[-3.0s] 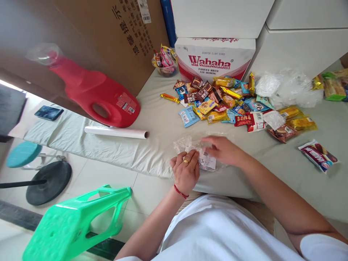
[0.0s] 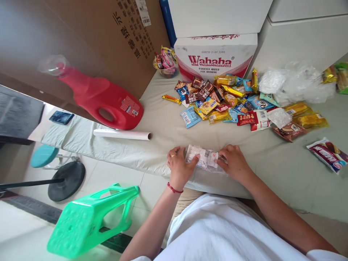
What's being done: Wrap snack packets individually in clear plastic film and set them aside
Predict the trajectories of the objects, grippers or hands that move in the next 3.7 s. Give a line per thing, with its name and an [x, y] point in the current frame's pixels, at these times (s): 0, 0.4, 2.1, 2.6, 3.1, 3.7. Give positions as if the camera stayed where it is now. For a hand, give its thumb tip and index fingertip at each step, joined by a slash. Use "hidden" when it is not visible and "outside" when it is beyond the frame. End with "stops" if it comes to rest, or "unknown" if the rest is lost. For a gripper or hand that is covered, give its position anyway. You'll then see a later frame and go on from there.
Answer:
white snack packet in clear film: [204, 158] [211, 156] hidden hidden hidden hidden
clear plastic bowl: [166, 65] [166, 65] [166, 65] [166, 65] [162, 73] [232, 80]
pink snack packet: [166, 58] [166, 58] [166, 58] [166, 58] [164, 71] hidden
left hand: [196, 156]/[186, 149] [210, 160]/[207, 154] unknown

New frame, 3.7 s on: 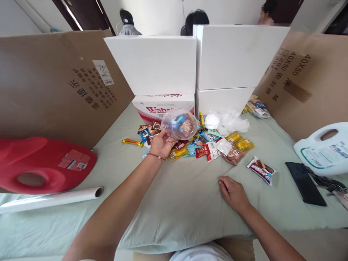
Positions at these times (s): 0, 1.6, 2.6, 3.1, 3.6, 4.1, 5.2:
clear plastic bowl: [180, 125] [269, 124] stops
clear plastic film sheet: [224, 146] [223, 146] [188, 182] [189, 175] [187, 164] [189, 164] [188, 173]
left hand: [168, 129]/[164, 132] [152, 217]/[156, 204] [188, 173]/[186, 173] [187, 173]/[188, 174] [171, 172]/[172, 173] [178, 170]/[171, 166] [173, 164]/[172, 169]
right hand: [221, 182]/[217, 182] [225, 145]/[226, 143] [187, 178]/[189, 174] [190, 174]/[191, 170] [202, 165]/[204, 163] [201, 165]/[205, 166] [206, 162]/[201, 160]

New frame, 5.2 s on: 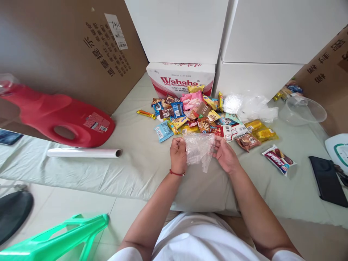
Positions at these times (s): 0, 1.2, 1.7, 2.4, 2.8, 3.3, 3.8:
clear plastic film sheet: [200, 149] [195, 145] [192, 158] [196, 177] [194, 176] [201, 168] [206, 156]
left hand: [185, 137]/[184, 143] [167, 142]/[167, 146] [164, 158]/[165, 159] [197, 186]/[194, 175] [190, 175]/[187, 174] [195, 164]/[194, 165] [185, 154]/[183, 157]
right hand: [220, 140]/[214, 138] [216, 144]/[217, 145] [217, 144]/[216, 151] [192, 183]/[193, 168] [196, 173]/[197, 173] [205, 163]/[206, 165] [225, 173]/[224, 173]

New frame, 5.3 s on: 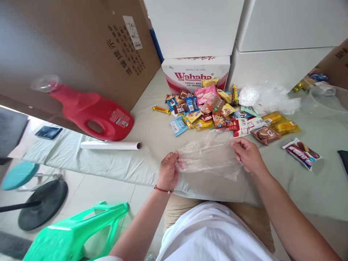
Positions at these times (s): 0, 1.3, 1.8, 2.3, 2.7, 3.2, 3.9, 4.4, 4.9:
clear plastic film sheet: [209, 156] [212, 169] [205, 167] [207, 155] [211, 155] [211, 157] [206, 136] [203, 144] [206, 143]
left hand: [181, 151]/[177, 161] [181, 152]/[186, 165] [179, 146]/[178, 154] [184, 138]/[180, 142] [174, 138]/[177, 139] [185, 139]/[186, 144] [184, 145]/[185, 142] [187, 149]/[186, 149] [193, 150]/[191, 151]
right hand: [229, 142]/[232, 146] [224, 143]/[227, 148] [218, 141]/[220, 142] [223, 132]/[225, 134] [228, 131]/[231, 134] [227, 135]/[231, 137] [209, 169]/[208, 162] [202, 155]/[205, 150] [206, 155]/[208, 151]

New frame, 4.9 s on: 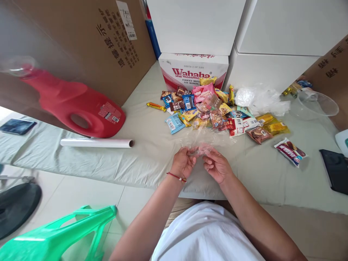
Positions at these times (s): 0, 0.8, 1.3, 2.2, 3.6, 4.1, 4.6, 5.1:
clear plastic film sheet: [204, 141] [211, 144] [207, 155] [208, 160] [214, 165] [208, 167] [205, 169] [205, 169]
left hand: [190, 149]/[188, 149] [194, 146]/[190, 148] [188, 145]/[184, 147] [189, 146]/[185, 148] [177, 148]/[171, 145] [196, 148]/[195, 139] [193, 153]/[192, 139] [193, 153]/[192, 139]
right hand: [205, 152]/[207, 149] [206, 156]/[206, 152] [223, 179]/[224, 185] [223, 153]/[223, 154] [232, 183]/[220, 178] [210, 146]/[209, 136] [220, 104]/[217, 104] [203, 97]/[207, 88]

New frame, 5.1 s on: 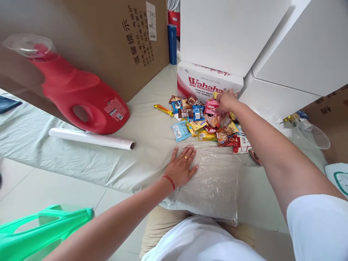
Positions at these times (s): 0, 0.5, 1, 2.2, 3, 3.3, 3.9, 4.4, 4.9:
clear plastic film sheet: [207, 181] [207, 181] [207, 181] [207, 181] [207, 181] [204, 182] [204, 167] [204, 166] [213, 171]
pink snack packet: [213, 107] [209, 165] [207, 167] [207, 173] stops
yellow snack packet: [217, 96] [217, 104] stops
left hand: [197, 166]/[198, 150] [197, 166]/[198, 151] [195, 164]/[198, 152] [192, 165]/[192, 152] [176, 197]/[187, 186] [171, 203]/[179, 199] [186, 161]/[176, 168] [180, 158]/[173, 157] [198, 174]/[204, 169]
right hand: [214, 110]/[219, 103] [214, 173]/[210, 164] [208, 168]/[208, 154] [209, 183]/[205, 165] [229, 226]/[229, 205] [231, 212]/[224, 208] [234, 169]/[232, 170] [198, 185]/[194, 171] [200, 185]/[195, 168]

